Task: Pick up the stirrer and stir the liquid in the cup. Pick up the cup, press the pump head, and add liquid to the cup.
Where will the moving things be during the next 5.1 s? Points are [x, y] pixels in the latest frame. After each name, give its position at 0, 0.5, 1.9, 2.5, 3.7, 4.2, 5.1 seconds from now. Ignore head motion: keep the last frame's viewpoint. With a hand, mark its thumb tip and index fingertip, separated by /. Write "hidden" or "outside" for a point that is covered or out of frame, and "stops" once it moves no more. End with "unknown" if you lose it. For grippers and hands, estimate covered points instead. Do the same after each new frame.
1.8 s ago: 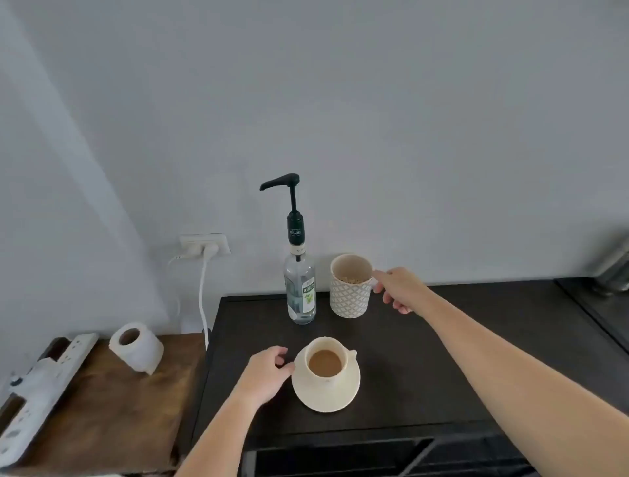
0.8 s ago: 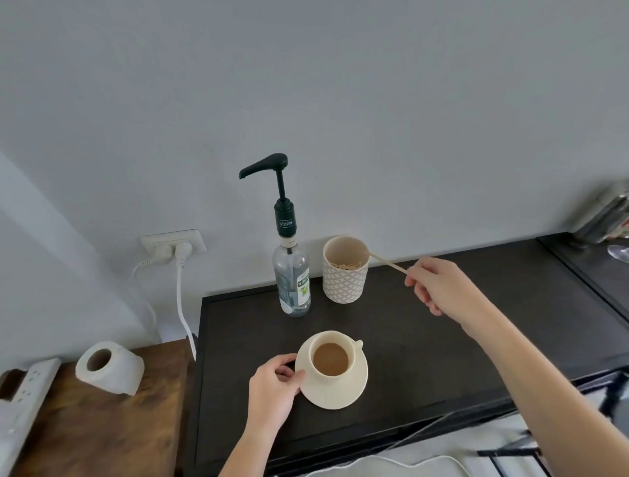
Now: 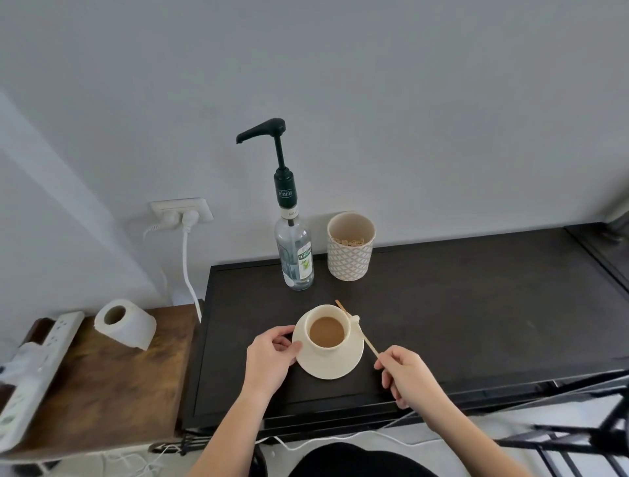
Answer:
wooden stirrer: [359, 330] [352, 342] [338, 315] stops
cream coffee cup: [327, 330] [327, 330] [328, 329] [298, 278] [244, 176] [243, 174] [250, 172]
left hand: [298, 343]/[296, 329] [297, 342]/[296, 328] [348, 349]/[325, 309] [320, 301]/[291, 257] [261, 186]/[233, 153] [261, 184]/[234, 150] [267, 181]/[241, 147]
right hand: [386, 359]/[379, 372] [369, 374]/[370, 386] [362, 314]/[353, 318] [342, 249]/[331, 250] [280, 140]/[264, 110] [276, 142]/[261, 115] [280, 140]/[264, 117]

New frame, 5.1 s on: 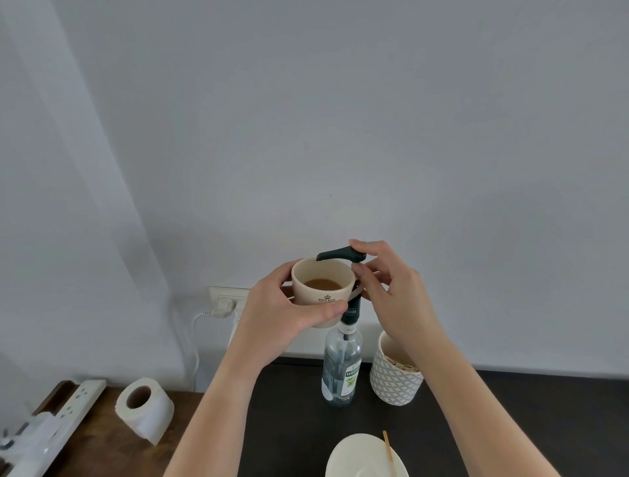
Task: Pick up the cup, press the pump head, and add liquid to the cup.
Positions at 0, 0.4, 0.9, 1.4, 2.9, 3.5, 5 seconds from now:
wooden stirrer: [390, 457] [390, 457] [390, 457] [390, 457] [390, 457] [390, 457] outside
cream coffee cup: [323, 289] [323, 290] [326, 292] [325, 291] [355, 402] [375, 476] [372, 476]
left hand: [343, 306]/[320, 266] [341, 308]/[322, 269] [345, 310]/[324, 270] [344, 309]/[324, 269] [381, 443]/[348, 372] outside/[369, 441] outside/[337, 462]
right hand: [359, 265]/[351, 246] [358, 267]/[349, 249] [361, 264]/[351, 247] [361, 266]/[350, 248] [406, 393]/[394, 393] [418, 471]/[408, 472] outside

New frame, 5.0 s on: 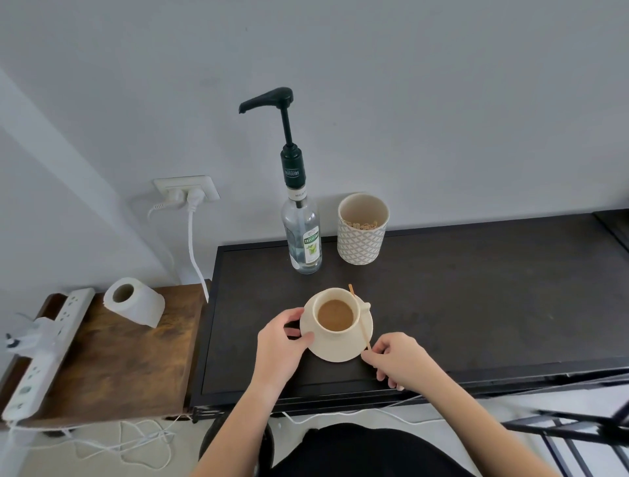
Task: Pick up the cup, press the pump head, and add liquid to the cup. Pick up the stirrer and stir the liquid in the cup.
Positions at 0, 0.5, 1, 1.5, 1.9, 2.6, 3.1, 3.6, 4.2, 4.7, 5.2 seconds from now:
wooden stirrer: [362, 322] [372, 285] [360, 311] [337, 295] [335, 311] [325, 304] [332, 312] [342, 311] [340, 314] [349, 305] [343, 298]
right hand: [365, 352]/[374, 361] [410, 310]/[400, 315] [388, 301]/[382, 316] [354, 273]/[343, 283] [346, 289]/[339, 303] [336, 285]/[329, 296] [339, 292]/[336, 309] [348, 291]/[345, 309] [347, 291]/[343, 310] [358, 283]/[353, 299] [351, 280]/[346, 294]

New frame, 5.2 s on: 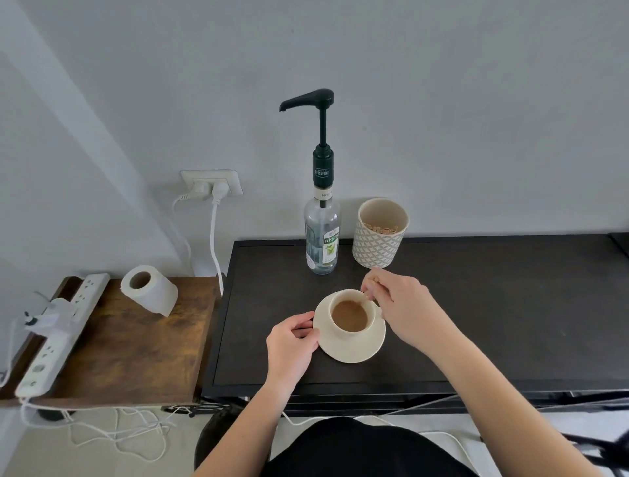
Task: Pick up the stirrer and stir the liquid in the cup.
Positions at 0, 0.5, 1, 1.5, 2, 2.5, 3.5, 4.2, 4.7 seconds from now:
wooden stirrer: [365, 298] [358, 293] [348, 303] [361, 312] [370, 309] [368, 298] [360, 314] [373, 307] [388, 313]
right hand: [372, 282]/[366, 295] [367, 279]/[361, 293] [357, 287]/[350, 301] [365, 291]/[362, 310] [379, 288]/[374, 303] [373, 285]/[366, 299] [363, 292]/[361, 312] [390, 290]/[380, 303] [428, 306]/[410, 311]

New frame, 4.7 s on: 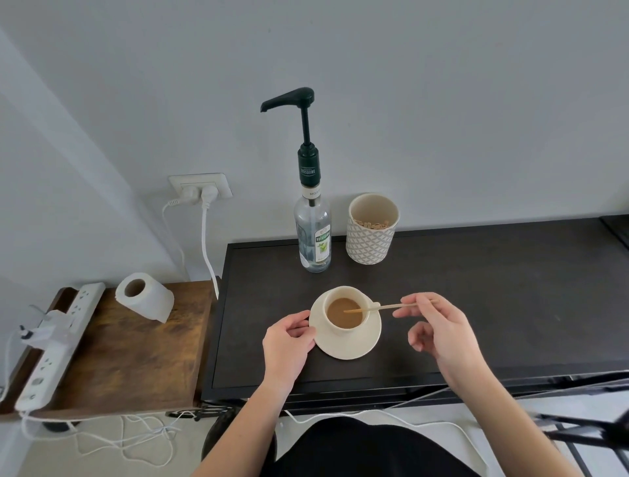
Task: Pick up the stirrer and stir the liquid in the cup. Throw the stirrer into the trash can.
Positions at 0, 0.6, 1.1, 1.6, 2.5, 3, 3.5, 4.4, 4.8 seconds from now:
wooden stirrer: [381, 308] [378, 312] [381, 318] [383, 294] [222, 377] [162, 456] outside hidden hidden
left hand: [312, 330]/[310, 312] [313, 329]/[310, 312] [313, 329]/[310, 312] [313, 330]/[309, 314] [220, 378]/[231, 370] [161, 455]/[173, 450] outside outside [144, 461]/[152, 459]
right hand: [420, 299]/[403, 305] [422, 311]/[404, 312] [420, 321]/[403, 320] [427, 306]/[404, 297] [263, 376]/[242, 378] outside outside outside [160, 467]/[158, 466]

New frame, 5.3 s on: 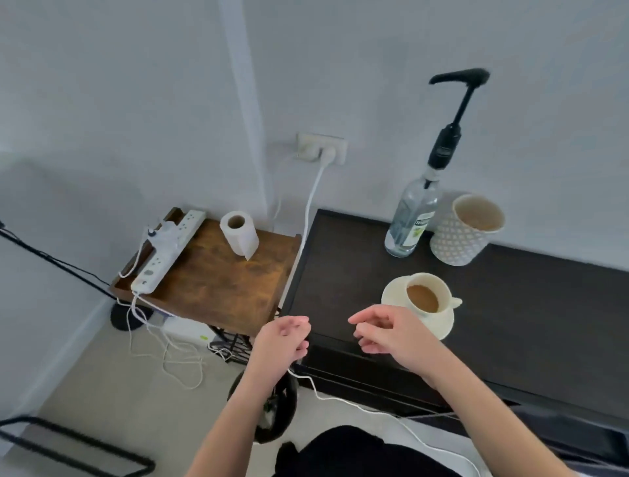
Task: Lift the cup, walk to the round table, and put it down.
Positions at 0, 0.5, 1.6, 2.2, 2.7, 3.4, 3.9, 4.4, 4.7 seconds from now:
cream coffee cup: [426, 297] [426, 297] [424, 297] [411, 302] [328, 333] outside outside outside hidden
cream saucer: [418, 309] [418, 309] [419, 312] [410, 320] [332, 353] outside outside outside outside
left hand: [303, 324]/[308, 319] [377, 304]/[375, 299] [395, 311]/[392, 294] [383, 326]/[372, 305] [301, 372]/[290, 348] outside outside outside unknown
right hand: [360, 327]/[351, 325] [486, 307]/[476, 299] [455, 320]/[451, 305] [449, 321]/[443, 305] [373, 346]/[364, 327] outside outside outside outside

